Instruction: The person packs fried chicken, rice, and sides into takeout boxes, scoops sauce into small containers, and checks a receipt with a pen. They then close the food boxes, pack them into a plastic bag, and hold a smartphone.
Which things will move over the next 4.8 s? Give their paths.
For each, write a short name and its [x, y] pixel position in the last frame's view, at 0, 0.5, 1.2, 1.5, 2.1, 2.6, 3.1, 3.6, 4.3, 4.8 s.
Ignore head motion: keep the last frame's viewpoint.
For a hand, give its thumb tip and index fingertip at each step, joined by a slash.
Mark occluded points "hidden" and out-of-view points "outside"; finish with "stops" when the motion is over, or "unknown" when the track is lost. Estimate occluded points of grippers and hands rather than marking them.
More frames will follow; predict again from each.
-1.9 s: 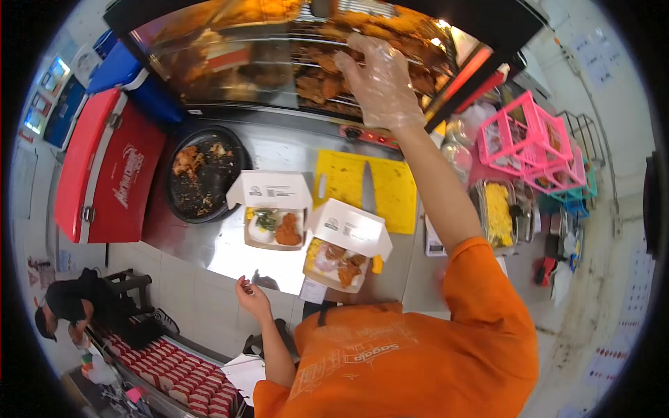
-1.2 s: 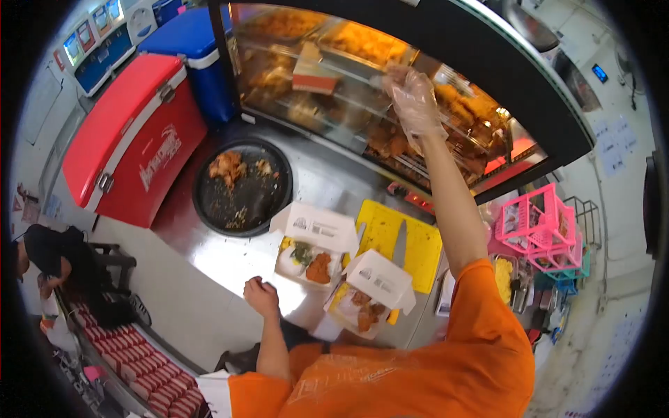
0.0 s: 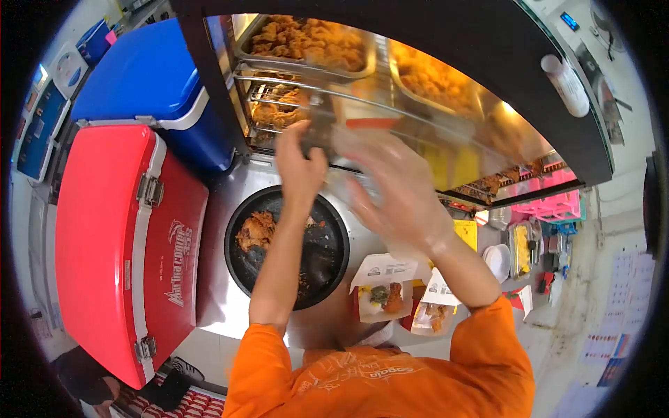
handful of fried chicken bits: hidden hidden hidden [437, 213] [498, 260] stops
sliding glass warmer door: [408, 131] [501, 148] [489, 181] stops
left hand: [313, 147]/[306, 124] [422, 184]/[426, 168] [370, 295]/[377, 279] [321, 315]/[325, 299] [314, 339]/[314, 329] [381, 347]/[377, 344] [373, 354]/[371, 350] [370, 350]/[367, 344] [361, 349]/[360, 349] [347, 364]/[348, 363]
right hand: [349, 180]/[344, 138] [304, 28]/[299, 4] [334, 62]/[349, 23] [443, 232]/[468, 212] [504, 258]/[511, 256] [478, 256]/[484, 241] [451, 268]/[457, 257] [466, 255]/[469, 240] [323, 30]/[333, 17] [402, 158]/[405, 148]

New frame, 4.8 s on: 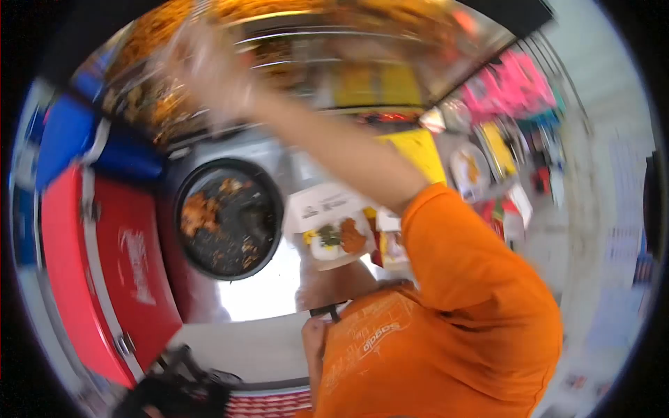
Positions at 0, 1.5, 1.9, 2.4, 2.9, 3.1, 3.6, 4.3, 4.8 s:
clear round plastic bowl: [469, 167] [469, 167] [469, 167] [469, 167] [469, 167] [469, 167] [474, 176] [480, 190] [479, 173]
small white, orange and green snack carton: [433, 119] [433, 119] [433, 119] [435, 104] [435, 105] [440, 106] [481, 183] [454, 217] [458, 210]
white paper receipt: hidden hidden hidden hidden [375, 305] [410, 286] [459, 222] [458, 248] [462, 244]
handful of fried chicken bits: [471, 169] [471, 169] [471, 169] [471, 169] [471, 169] [471, 169] [477, 176] [485, 186] [457, 219]
sliding glass warmer door: [402, 57] [383, 57] [284, 49] [277, 38] [277, 38] [277, 38] hidden hidden hidden
left hand: [322, 321]/[326, 320] [274, 71]/[304, 53] [162, 111]/[187, 76] [376, 328]/[369, 324] [374, 308]/[371, 302] [414, 284]/[404, 278] [450, 219]/[458, 193] [457, 217]/[446, 221] [458, 217]/[449, 215]
right hand: [164, 83]/[185, 72] [453, 207]/[451, 205] [450, 145]/[450, 145] [437, 119]/[440, 125] [443, 116]/[444, 119] [451, 104]/[441, 103] [498, 202]/[491, 197] [504, 198]/[506, 195] [502, 192]/[502, 191]

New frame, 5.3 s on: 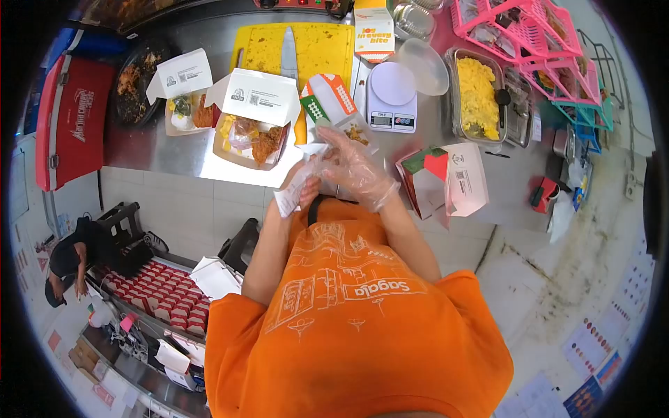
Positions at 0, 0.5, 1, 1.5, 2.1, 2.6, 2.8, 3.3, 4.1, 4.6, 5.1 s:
takeout box with rice, greens and chicken: [188, 101] [188, 101] [188, 101] [192, 101] [191, 126] [422, 229] [500, 241] [511, 197] [513, 184] stops
takeout box with chicken and egg: [254, 127] [254, 127] [252, 126] [254, 125] [279, 160] [515, 251] [519, 215] [538, 196] stops
small white, orange and green snack carton: [337, 113] [337, 113] [337, 113] [337, 113] [337, 113] [337, 113] [337, 113] [337, 113] [340, 127] [395, 146] [477, 176]
white paper receipt: [298, 185] [307, 208] [225, 192] [172, 138] [181, 173] [341, 274] [443, 274] [465, 231] [422, 208] [354, 176] [457, 175]
red printed takeout box: [443, 181] [443, 181] [443, 181] [443, 181] [443, 181] [443, 181] [443, 181] [443, 181] [443, 181] [426, 174] [411, 172]
handful of fried chicken bits: [356, 135] [356, 135] [356, 135] [356, 135] hidden hidden hidden hidden [345, 141] [395, 173] [470, 189]
left hand: [316, 158]/[327, 172] [305, 177]/[319, 178] [208, 197]/[206, 190] [168, 118]/[172, 119] [169, 152]/[174, 143] [362, 226]/[350, 232] [468, 246]/[455, 254] [492, 203]/[485, 203] [343, 147]/[329, 158] [395, 183]/[376, 185] [469, 190]/[461, 191]
right hand: [322, 169]/[323, 148] [326, 194]/[335, 190] [269, 155]/[284, 155] [277, 142]/[280, 140] [320, 191]/[322, 182] [524, 274]/[520, 270] [526, 236]/[525, 232] [530, 245]/[527, 243] [504, 192]/[508, 189] [462, 190]/[446, 188] [505, 207]/[505, 204]

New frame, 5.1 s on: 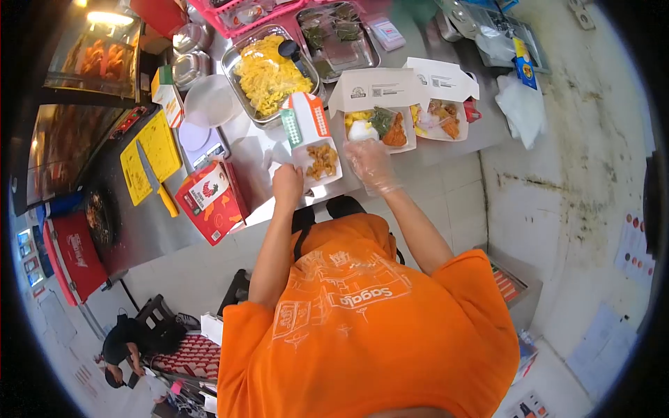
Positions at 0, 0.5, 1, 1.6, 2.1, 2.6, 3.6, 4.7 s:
small white, orange and green snack carton: [315, 144] [293, 144] stops
white paper receipt: [280, 162] [363, 183] [371, 168] stops
yellow-handled knife: [153, 178] [153, 178] [153, 178] [153, 178] [156, 173] [141, 185] [146, 178] [146, 178]
handful of fried chicken bits: [321, 161] [309, 156] stops
left hand: [299, 167]/[294, 174] [361, 184]/[368, 166] [362, 157]/[346, 137] [209, 233]/[219, 238] [119, 232]/[121, 222] [138, 190]/[144, 181] [319, 174]/[322, 173] [390, 291]/[393, 290]
right hand: [352, 156]/[352, 152] [373, 141]/[375, 136] [368, 146]/[369, 145] [252, 232]/[231, 227] [162, 208]/[170, 189] [140, 209]/[148, 202] [381, 24]/[373, 10] [400, 41]/[401, 39]

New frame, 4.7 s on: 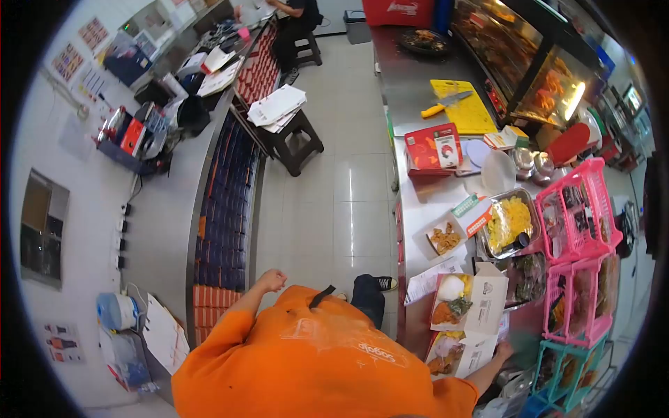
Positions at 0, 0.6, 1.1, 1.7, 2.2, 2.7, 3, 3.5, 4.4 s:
small clear plastic sauce bag: hidden hidden [343, 324] [274, 303] [337, 354] [400, 391] outside [460, 406] [460, 363]
small steel pan lid: [519, 385] [519, 385] [519, 385] [519, 385] [519, 385] [519, 385] [519, 385] [525, 383] [531, 359]
left hand: [286, 277]/[285, 281] [261, 329]/[257, 326] [335, 340]/[347, 314] [259, 309]/[263, 310] [318, 339]/[321, 338] [405, 393]/[412, 390] outside [451, 413]/[470, 399] [457, 372]/[465, 356]
right hand: [503, 338]/[504, 340] [503, 343]/[501, 345] [350, 331]/[352, 333] [287, 306]/[296, 309] [323, 348]/[325, 351] [396, 399]/[397, 401] outside [524, 387]/[520, 388] [537, 362]/[536, 356]

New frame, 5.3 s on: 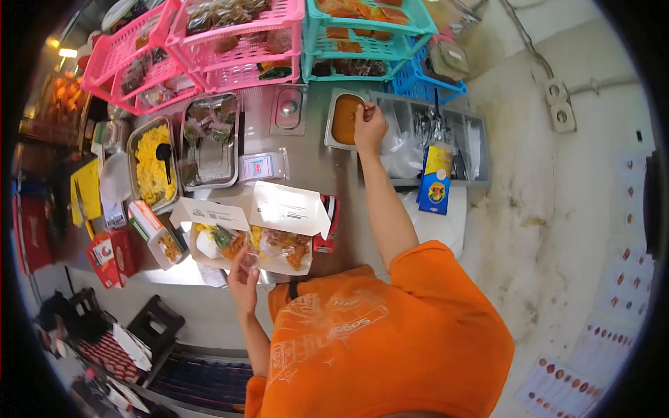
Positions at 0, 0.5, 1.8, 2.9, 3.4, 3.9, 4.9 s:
small clear plastic sauce bag: [249, 263] [266, 236] [322, 149] [323, 138] [339, 127] [337, 125] [239, 240]
black-handled sauce ladle: [364, 113] [368, 126] [377, 141] [373, 142] [385, 132] [382, 143] [356, 143]
left hand: [259, 268]/[247, 248] [281, 241]/[261, 215] [334, 158]/[320, 129] [336, 150]/[316, 117] [348, 134]/[330, 101] [346, 133]/[324, 99] [251, 246]/[220, 219]
right hand: [359, 106]/[362, 108] [375, 132]/[373, 126] [392, 145]/[388, 144] [404, 145]/[394, 145] [419, 137]/[408, 135] [400, 150]/[397, 145] [273, 125]/[309, 110]

